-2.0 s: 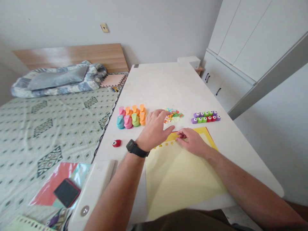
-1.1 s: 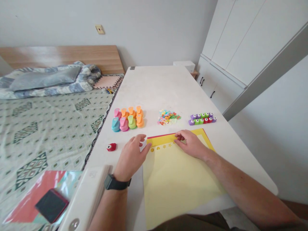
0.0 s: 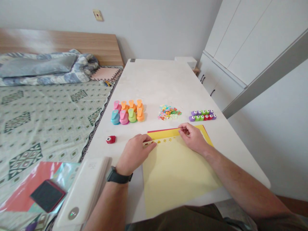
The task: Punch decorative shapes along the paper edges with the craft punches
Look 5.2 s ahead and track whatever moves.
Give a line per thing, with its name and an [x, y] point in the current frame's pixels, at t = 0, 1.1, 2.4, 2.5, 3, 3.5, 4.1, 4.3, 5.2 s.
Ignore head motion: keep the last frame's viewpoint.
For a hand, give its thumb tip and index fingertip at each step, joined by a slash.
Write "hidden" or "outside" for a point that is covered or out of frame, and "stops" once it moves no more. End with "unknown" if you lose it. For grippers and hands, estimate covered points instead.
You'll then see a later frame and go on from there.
small purple craft punch: [193, 114] [194, 114] [182, 131] [181, 132] [181, 131] [181, 130] [181, 132] stops
left hand: [155, 143]/[151, 144] [156, 142]/[156, 144] stops
right hand: [181, 132]/[179, 129] [194, 113]/[195, 112] [182, 136]/[178, 129] [182, 136]/[178, 129] [182, 135]/[178, 127] [182, 135]/[178, 127] [182, 137]/[179, 129] stops

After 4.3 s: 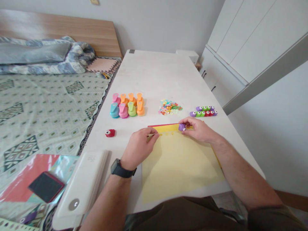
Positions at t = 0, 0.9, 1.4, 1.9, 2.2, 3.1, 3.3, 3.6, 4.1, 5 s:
small purple craft punch: [182, 127] [182, 128] [182, 127] [182, 126] [182, 128] [183, 132] stops
right hand: [182, 132]/[180, 124] [182, 134]/[180, 125] [182, 130]/[181, 124] [182, 129]/[181, 124] [182, 131]/[181, 125] [184, 140]/[180, 132] [184, 140]/[180, 133] [184, 140]/[180, 133] [184, 141]/[180, 135] [183, 141]/[181, 136]

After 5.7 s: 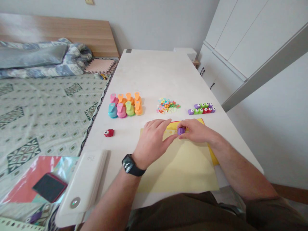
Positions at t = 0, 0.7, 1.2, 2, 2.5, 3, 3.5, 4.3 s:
small purple craft punch: [181, 130] [181, 132] [180, 132] [183, 118] [188, 114] [189, 113] [181, 120] [185, 115]
left hand: [177, 136]/[173, 121] [184, 140]/[180, 133] [183, 142]/[177, 129] [171, 133]/[172, 134] [169, 135]/[169, 135] [170, 138]/[170, 138] stops
right hand: [180, 137]/[179, 134] [182, 137]/[181, 135] [179, 138]/[177, 134] [185, 116]/[180, 118] [192, 109]/[183, 116] [197, 106]/[184, 116] [185, 118]/[177, 122] [188, 112]/[182, 118]

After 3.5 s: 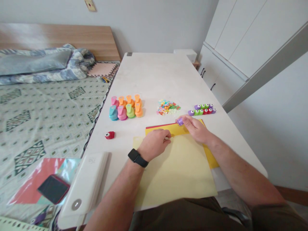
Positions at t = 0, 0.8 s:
right hand: [184, 120]/[177, 124] [187, 113]/[182, 120]

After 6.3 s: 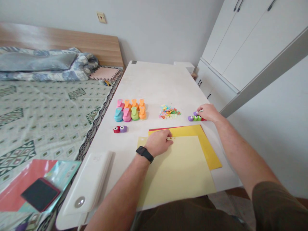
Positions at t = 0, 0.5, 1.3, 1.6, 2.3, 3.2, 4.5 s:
small purple craft punch: [196, 114] [186, 117] [180, 132] [180, 133] stops
right hand: [198, 113]/[197, 112] [189, 118]/[190, 117] [182, 136]/[181, 131] [182, 137]/[181, 132] [182, 139]/[180, 133] [181, 140]/[176, 134] [180, 140]/[177, 136]

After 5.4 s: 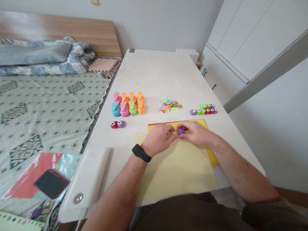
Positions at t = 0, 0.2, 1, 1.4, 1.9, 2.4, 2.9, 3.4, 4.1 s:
small purple craft punch: [180, 132] [181, 132] [180, 132] [180, 132] [181, 129] [184, 121] [187, 118] [190, 114] [180, 108]
left hand: [178, 135]/[174, 133] [177, 134]/[175, 134] [184, 140]/[179, 133] [185, 140]/[181, 132] [178, 138]/[177, 129] [175, 134]/[176, 130] stops
right hand: [180, 137]/[178, 133] [181, 137]/[178, 132] [181, 137]/[177, 134] [181, 137]/[176, 133] [181, 135]/[178, 128] [184, 120]/[181, 121] [191, 112]/[183, 120] [192, 109]/[187, 116] [176, 104]/[182, 107]

